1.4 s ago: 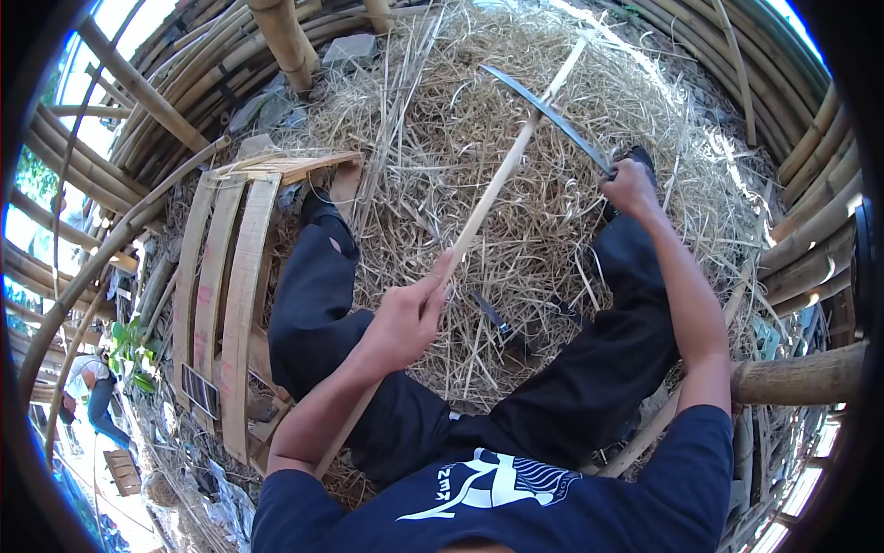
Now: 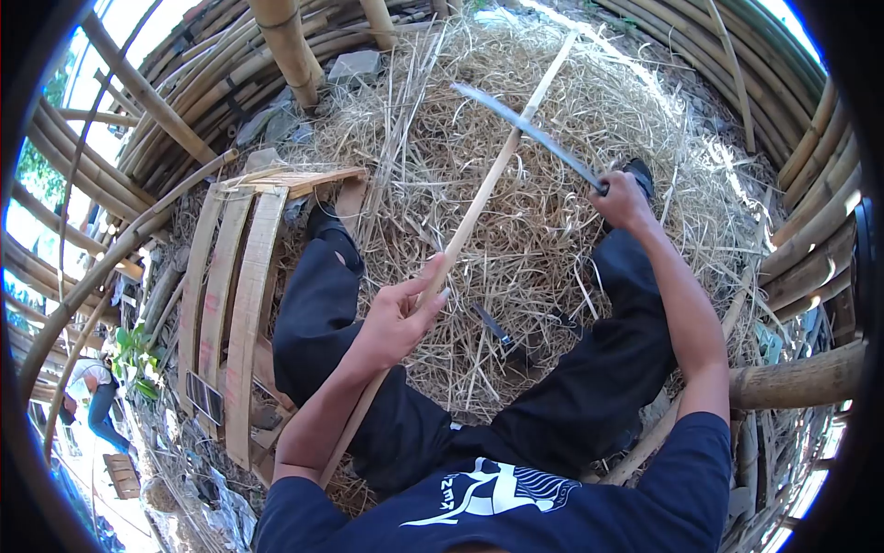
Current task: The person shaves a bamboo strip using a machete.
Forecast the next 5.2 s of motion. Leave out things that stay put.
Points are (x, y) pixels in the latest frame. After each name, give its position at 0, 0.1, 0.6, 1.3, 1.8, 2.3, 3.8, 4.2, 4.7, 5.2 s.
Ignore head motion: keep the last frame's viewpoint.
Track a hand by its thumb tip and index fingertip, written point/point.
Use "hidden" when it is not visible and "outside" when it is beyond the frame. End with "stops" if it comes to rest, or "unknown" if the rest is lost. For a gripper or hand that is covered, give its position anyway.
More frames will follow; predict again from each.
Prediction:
long pale bamboo strip: (452, 254) (453, 254) (455, 257) (453, 258) (455, 248) (464, 265) (511, 271) (511, 265) (439, 267) (404, 292)
machete with black handle: (543, 138) (522, 163) (551, 129) (548, 128) (531, 139) (573, 129) (605, 102) (575, 95) (507, 119) (481, 179)
left hand: (446, 298)/(444, 256) (447, 299)/(445, 254) (445, 306)/(445, 261) (444, 309)/(446, 264) (443, 304)/(445, 259) (449, 317)/(452, 275) (495, 300)/(481, 258) (543, 194)/(548, 207) (481, 177)/(478, 189) (474, 201)/(467, 215)
right hand: (596, 192)/(599, 188) (589, 198)/(591, 188) (598, 186)/(600, 179) (596, 182)/(597, 181) (589, 186)/(591, 181) (609, 184)/(617, 180) (563, 150)/(561, 168) (548, 159)/(548, 177) (537, 184)/(549, 192) (547, 229)/(551, 223)

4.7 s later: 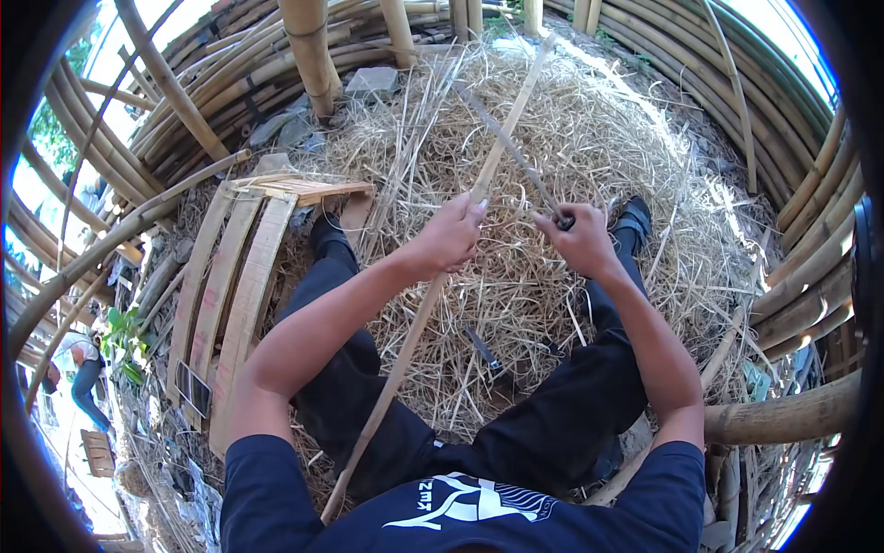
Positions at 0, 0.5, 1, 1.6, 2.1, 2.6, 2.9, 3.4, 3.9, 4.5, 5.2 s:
long pale bamboo strip: (437, 288) (401, 308) (381, 316) (372, 312) (373, 304) (375, 314) (373, 319) (365, 323) (376, 324) (380, 327) (371, 349)
machete with black handle: (514, 152) (484, 207) (471, 209) (542, 179) (559, 148) (466, 210) (549, 159) (503, 200) (554, 183) (535, 193) (620, 171)
left hand: (485, 206)/(481, 217) (476, 228)/(468, 241) (454, 221)/(456, 224) (438, 229)/(450, 230) (437, 209)/(452, 206) (448, 217)/(452, 216) (448, 234)/(454, 231) (443, 240)/(447, 235) (459, 250)/(464, 236) (457, 249)/(462, 238) (459, 276)/(468, 261)
right hand: (537, 217)/(548, 225) (543, 260)/(548, 255) (521, 259)/(526, 256) (568, 230)/(572, 231) (560, 213)/(565, 225) (532, 251)/(537, 247) (579, 216)/(585, 221) (564, 236)/(567, 233) (596, 235)/(599, 232) (587, 236)/(591, 231) (628, 224)/(639, 231)

